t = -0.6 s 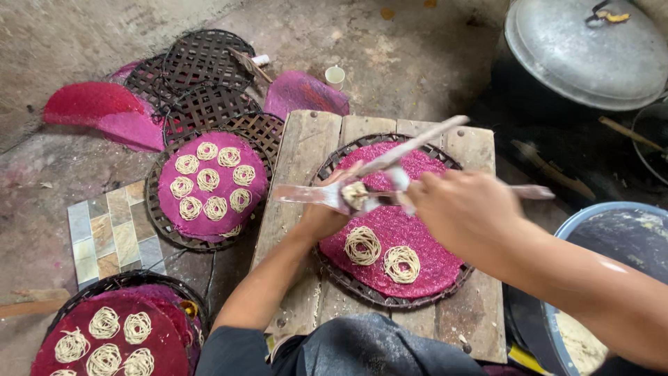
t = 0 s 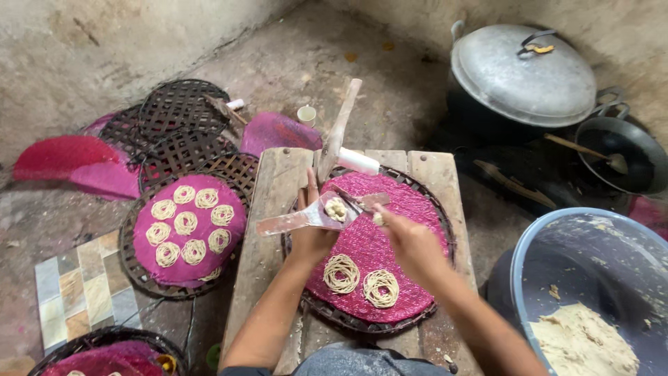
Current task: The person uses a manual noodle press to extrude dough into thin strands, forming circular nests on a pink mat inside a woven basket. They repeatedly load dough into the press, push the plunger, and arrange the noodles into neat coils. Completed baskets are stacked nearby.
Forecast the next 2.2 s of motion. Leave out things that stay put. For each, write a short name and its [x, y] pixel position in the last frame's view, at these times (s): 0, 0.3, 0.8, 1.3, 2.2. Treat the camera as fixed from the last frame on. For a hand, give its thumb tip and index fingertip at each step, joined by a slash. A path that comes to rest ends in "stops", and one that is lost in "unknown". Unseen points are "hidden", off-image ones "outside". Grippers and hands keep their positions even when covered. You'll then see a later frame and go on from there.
wooden noodle press: [332, 207] [336, 198] [421, 268] [359, 311] [450, 266]
wooden dough spatula: [386, 225] [389, 261] [569, 341] stops
left hand: [343, 213]/[331, 179] [347, 211]/[317, 178] [396, 310]/[405, 302] [367, 321]/[374, 307] [330, 173]/[329, 162]
right hand: [383, 226]/[371, 213] [401, 269]/[391, 252] [510, 300]/[538, 245] [398, 339]/[396, 323] [447, 336]/[430, 285]

